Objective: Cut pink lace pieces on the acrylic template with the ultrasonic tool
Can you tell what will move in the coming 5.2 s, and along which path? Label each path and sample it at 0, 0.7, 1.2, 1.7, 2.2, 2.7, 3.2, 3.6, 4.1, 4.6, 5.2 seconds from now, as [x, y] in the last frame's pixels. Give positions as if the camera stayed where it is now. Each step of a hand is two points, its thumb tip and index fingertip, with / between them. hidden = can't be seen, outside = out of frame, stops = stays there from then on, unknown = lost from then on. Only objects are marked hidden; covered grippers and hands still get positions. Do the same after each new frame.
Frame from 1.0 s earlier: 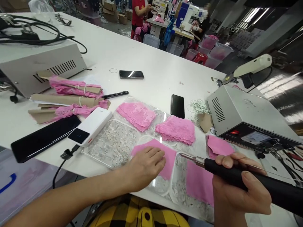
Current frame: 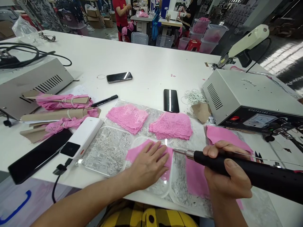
black ultrasonic cutting tool: [246, 170] [246, 170] [229, 165] [197, 151] [192, 149] [187, 150] [182, 151] [177, 155] [169, 156] [163, 157] [222, 163]
left hand: [170, 167]/[169, 155] [170, 169]/[169, 154] [144, 160]/[149, 151] [131, 170]/[137, 159] [131, 170]/[135, 161] [127, 172]/[132, 163] [126, 174]/[131, 165] [124, 177]/[129, 168] [124, 179]/[129, 169] [124, 179]/[129, 169] [126, 179]/[134, 170]
right hand: [226, 162]/[225, 151] [222, 161]/[224, 155] [222, 158]/[222, 148] [179, 142]/[181, 136] [176, 140]/[178, 137] [174, 143]/[175, 137] [170, 144]/[171, 141] [165, 148]/[167, 143] [159, 149]/[160, 145] [149, 151]/[151, 148] [207, 155]/[205, 147]

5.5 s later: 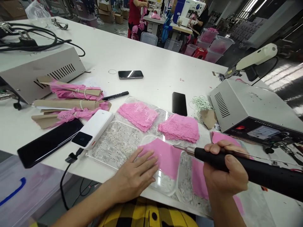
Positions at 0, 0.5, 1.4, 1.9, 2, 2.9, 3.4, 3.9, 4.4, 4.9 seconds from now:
black ultrasonic cutting tool: [245, 168] [232, 162] [244, 169] [259, 177] [260, 181] [262, 189] [261, 195] [283, 205] outside outside
left hand: [153, 177]/[160, 167] [153, 177]/[159, 167] [152, 176]/[158, 167] [152, 176]/[159, 167] [153, 179]/[161, 170] [155, 185]/[162, 175] [155, 186]/[162, 175] [156, 184]/[164, 176] [199, 187]/[203, 181] [200, 184]/[203, 174]
right hand: [226, 159]/[226, 152] [209, 150]/[212, 147] [220, 155]/[221, 152] [242, 168]/[242, 161] [245, 174]/[244, 166] [242, 178]/[241, 171] [249, 188]/[244, 179] [262, 192]/[257, 181] [293, 198]/[290, 185] [280, 185]/[279, 175]

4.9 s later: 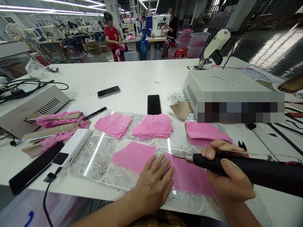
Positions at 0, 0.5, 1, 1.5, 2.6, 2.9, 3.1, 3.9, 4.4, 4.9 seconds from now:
black ultrasonic cutting tool: [246, 170] [243, 167] [235, 164] [237, 162] outside outside outside outside outside outside
left hand: [172, 179]/[175, 168] [172, 180]/[175, 168] [172, 180]/[175, 168] [172, 179]/[175, 168] [191, 185]/[194, 173] [190, 185]/[193, 173] [191, 185]/[195, 174] [192, 192]/[197, 181] [192, 193]/[196, 181] [177, 186]/[182, 174]
right hand: [223, 160]/[221, 151] [214, 156]/[213, 147] [206, 154]/[205, 146] [203, 152]/[204, 148] [264, 171]/[263, 161] [260, 167]/[261, 162] [287, 179]/[284, 168] outside outside outside

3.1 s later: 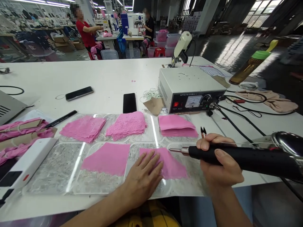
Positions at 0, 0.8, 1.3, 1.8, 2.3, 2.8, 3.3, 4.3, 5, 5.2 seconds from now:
black ultrasonic cutting tool: [241, 160] [266, 190] [258, 186] [240, 176] [237, 176] [225, 166] [221, 166] [195, 155] [184, 155] [180, 159]
left hand: [160, 174]/[164, 164] [161, 180]/[165, 170] [161, 181]/[165, 170] [148, 179]/[152, 167] [147, 179]/[151, 167] [141, 180]/[146, 167] [141, 180]/[144, 168] [139, 185]/[143, 171] [140, 191]/[142, 176] [139, 197]/[143, 180]
right hand: [217, 152]/[216, 144] [251, 181]/[246, 170] [248, 180]/[244, 172] [232, 171]/[229, 163] [229, 170]/[228, 165] [218, 164]/[217, 155] [215, 163]/[215, 155] [189, 153]/[190, 147] [177, 152]/[177, 145] [177, 155]/[176, 148]

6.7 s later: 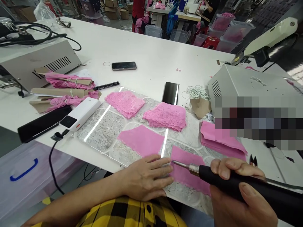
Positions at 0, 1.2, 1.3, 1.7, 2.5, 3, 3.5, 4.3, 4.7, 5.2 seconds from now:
black ultrasonic cutting tool: [246, 189] outside outside outside [235, 182] stops
pink lace piece with lining: [189, 172] [189, 172] [196, 169] [187, 169] [143, 143] [143, 143] [142, 142] [122, 104] [123, 104] [120, 102]
left hand: [168, 195]/[173, 180] [202, 180]/[204, 182] [212, 182]/[214, 183] [208, 174]/[209, 173] [124, 136]/[129, 140] [122, 139]/[124, 143] [122, 130]/[123, 134] [113, 98]/[116, 94] [116, 103]/[118, 100] [155, 120]/[156, 117]
right hand: [238, 182]/[240, 174] outside outside unknown

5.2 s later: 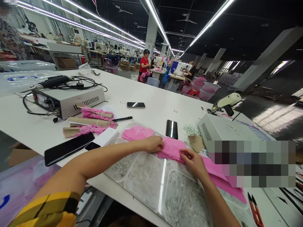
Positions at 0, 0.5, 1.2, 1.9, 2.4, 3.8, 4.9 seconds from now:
pink lace piece: [172, 148] [174, 147] [161, 167] [151, 171] stops
pink lace piece: hidden hidden [171, 149] [171, 148] [170, 148] [176, 146] [212, 168]
left hand: [165, 151]/[165, 149] [165, 147]/[166, 142] [143, 161]/[142, 165] [158, 150]/[157, 152] [160, 151]/[159, 149] [176, 155]/[170, 149] [201, 178]/[196, 173]
right hand: [182, 153]/[180, 152] [180, 153]/[177, 150] [174, 178]/[165, 174] [173, 156]/[170, 152] [173, 156]/[170, 152] [177, 136]/[178, 139] [226, 165]/[222, 163]

